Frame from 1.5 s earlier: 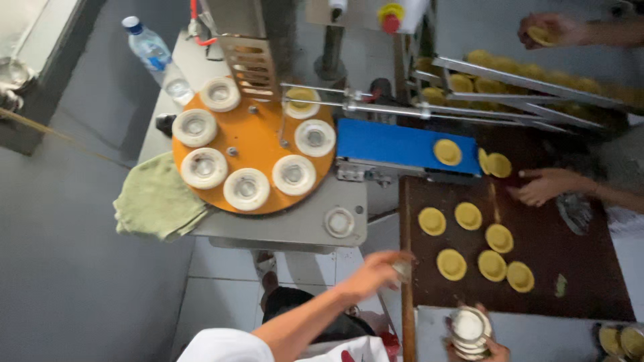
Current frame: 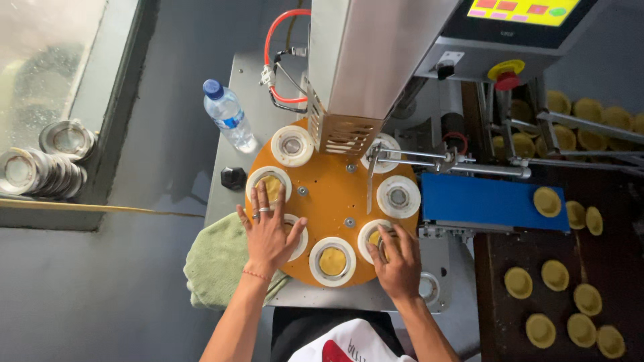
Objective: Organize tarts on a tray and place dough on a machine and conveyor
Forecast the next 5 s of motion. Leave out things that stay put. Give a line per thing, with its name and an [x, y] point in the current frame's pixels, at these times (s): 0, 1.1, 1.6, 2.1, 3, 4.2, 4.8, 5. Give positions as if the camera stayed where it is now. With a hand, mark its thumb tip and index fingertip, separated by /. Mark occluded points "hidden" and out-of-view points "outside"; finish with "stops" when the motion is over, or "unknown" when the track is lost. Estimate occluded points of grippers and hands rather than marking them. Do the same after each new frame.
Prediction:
metal tin with dough: [269, 188] [296, 145] [296, 145] [296, 145] [296, 145] hidden hidden hidden
empty metal tin: hidden [440, 268] [404, 262] [429, 282] hidden hidden [424, 287] [424, 287]
yellow tart shell: hidden hidden hidden hidden [569, 199] [489, 301] outside outside
left hand: [307, 225]/[285, 191] [425, 275]/[439, 266] [408, 275]/[409, 272] [395, 289]/[392, 251] [521, 254]/[520, 251] [488, 291]/[489, 285] outside outside
right hand: [372, 248]/[381, 231] [473, 270]/[434, 258] [427, 267]/[412, 254] [428, 304]/[430, 295] [540, 221]/[558, 210] [519, 319]/[528, 285] outside outside/[549, 358]

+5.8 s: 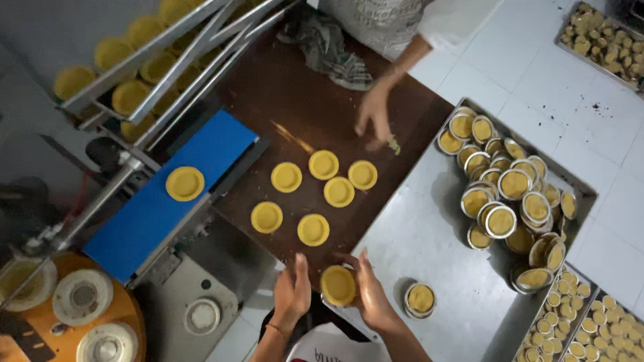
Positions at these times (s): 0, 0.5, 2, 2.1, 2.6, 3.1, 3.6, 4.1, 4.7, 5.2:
yellow tart shell: [338, 286] [310, 235] stops
metal tin with dough: [420, 299] [420, 299] [410, 253] [405, 250] [366, 261] [270, 290] outside outside stops
stack of dough-filled tins: [499, 220] [499, 220] [499, 220] [502, 210] [453, 262] [462, 265] [204, 356] outside outside outside
left hand: [299, 259]/[306, 263] [294, 267]/[298, 244] [403, 249]/[403, 255] [396, 246]/[396, 251] [355, 258]/[352, 266] [260, 290]/[270, 291] outside outside outside outside
right hand: [366, 255]/[335, 257] [344, 250]/[348, 234] [446, 271]/[447, 251] [490, 227]/[508, 218] [427, 286]/[446, 252] [490, 275]/[474, 252] outside/[195, 341] outside outside outside

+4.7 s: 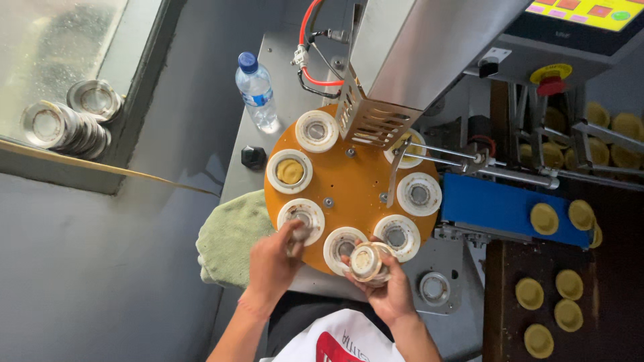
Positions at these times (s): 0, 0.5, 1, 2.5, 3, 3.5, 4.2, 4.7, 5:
stack of dough-filled tins: [369, 262] [350, 249] [347, 252] hidden hidden hidden hidden hidden hidden
metal tin with dough: [300, 229] [295, 151] [295, 151] [295, 151] [295, 151] hidden hidden hidden hidden
metal tin with dough: hidden hidden [300, 220] [288, 170] [288, 170] hidden hidden hidden hidden
yellow tart shell: hidden hidden hidden [488, 204] [517, 231] [533, 338] outside outside outside
left hand: [311, 250]/[306, 236] [308, 234]/[295, 199] [316, 241]/[308, 210] [402, 263]/[388, 231] [469, 245]/[459, 237] [550, 313]/[545, 325] outside outside [570, 341]/[557, 326]
right hand: [380, 258]/[372, 244] [333, 254]/[349, 241] [325, 269]/[337, 246] [471, 237]/[523, 218] [503, 246]/[547, 226] [612, 356]/[582, 310] outside/[561, 357] outside outside

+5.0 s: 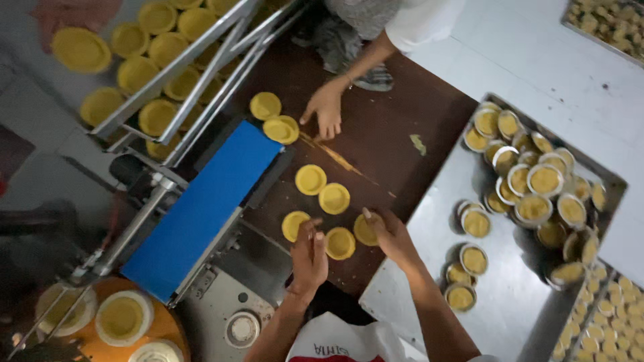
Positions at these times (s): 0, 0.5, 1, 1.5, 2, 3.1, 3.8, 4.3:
yellow tart shell: [367, 230] [375, 211] stops
yellow tart shell: hidden [163, 254] [163, 254] [275, 224] [301, 279] [349, 278] [369, 169] [367, 169]
yellow tart shell: hidden hidden hidden hidden hidden hidden [207, 205] [220, 189]
left hand: [320, 245]/[322, 228] [293, 260]/[292, 252] [278, 265]/[277, 260] [254, 252]/[255, 232] [288, 261]/[304, 257] [344, 278]/[357, 264] [290, 265]/[301, 261] [221, 311]/[226, 304]
right hand: [367, 220]/[366, 221] [255, 163]/[274, 128] [243, 198]/[264, 140] [276, 248]/[290, 185] [336, 219]/[305, 205] [397, 244]/[376, 219] [350, 180]/[370, 162] [226, 214]/[242, 169]

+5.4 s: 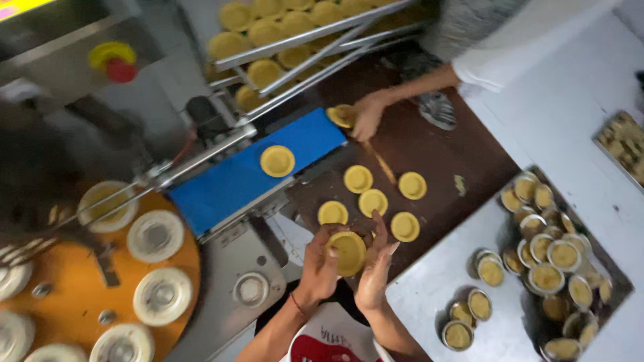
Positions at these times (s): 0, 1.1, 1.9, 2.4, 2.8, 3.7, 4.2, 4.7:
yellow tart shell: [345, 252] [399, 257] [439, 212] stops
yellow tart shell: hidden hidden [278, 151] [256, 260] [305, 263] [356, 262] [373, 277] [377, 288]
left hand: [335, 258]/[350, 239] [368, 220]/[375, 217] [269, 263]/[273, 265] [243, 262]/[247, 242] [267, 254]/[289, 246] [347, 270]/[351, 242] [349, 240]/[353, 227] [370, 256]/[376, 244]
right hand: [397, 251]/[377, 218] [417, 240]/[402, 238] [273, 176]/[293, 138] [262, 291]/[257, 234] [349, 227]/[310, 206] [406, 261]/[372, 234] [423, 263]/[380, 249] [406, 272]/[381, 266]

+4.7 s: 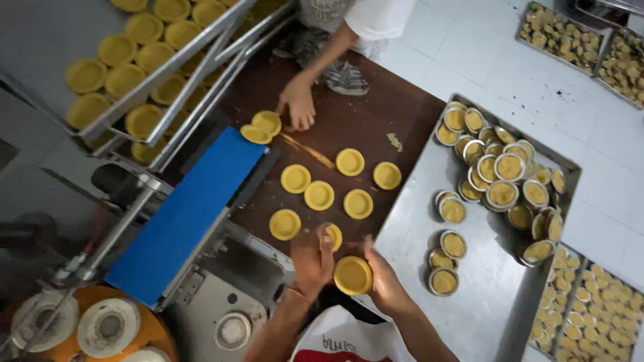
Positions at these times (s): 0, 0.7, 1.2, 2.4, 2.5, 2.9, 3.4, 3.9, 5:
yellow tart shell: [352, 276] [343, 245] stops
metal tin with dough: [443, 282] [443, 282] [439, 290] [399, 262] [393, 256] [348, 261] [332, 259] [221, 345] outside
stack of dough-filled tins: [453, 244] [453, 244] [453, 244] [457, 246] [458, 239] [442, 197] [442, 231] [362, 247] outside
left hand: [329, 251]/[334, 235] [345, 278]/[338, 242] [415, 269]/[415, 247] [399, 281]/[392, 236] [393, 273]/[384, 232] [352, 272]/[337, 247] [335, 268]/[325, 246] [235, 355]/[216, 343] outside
right hand: [368, 252]/[346, 254] [404, 261]/[428, 241] [421, 293]/[468, 288] [446, 252]/[482, 240] [452, 242]/[496, 224] [423, 212]/[438, 192] [420, 239]/[439, 222] [364, 251]/[361, 237] outside

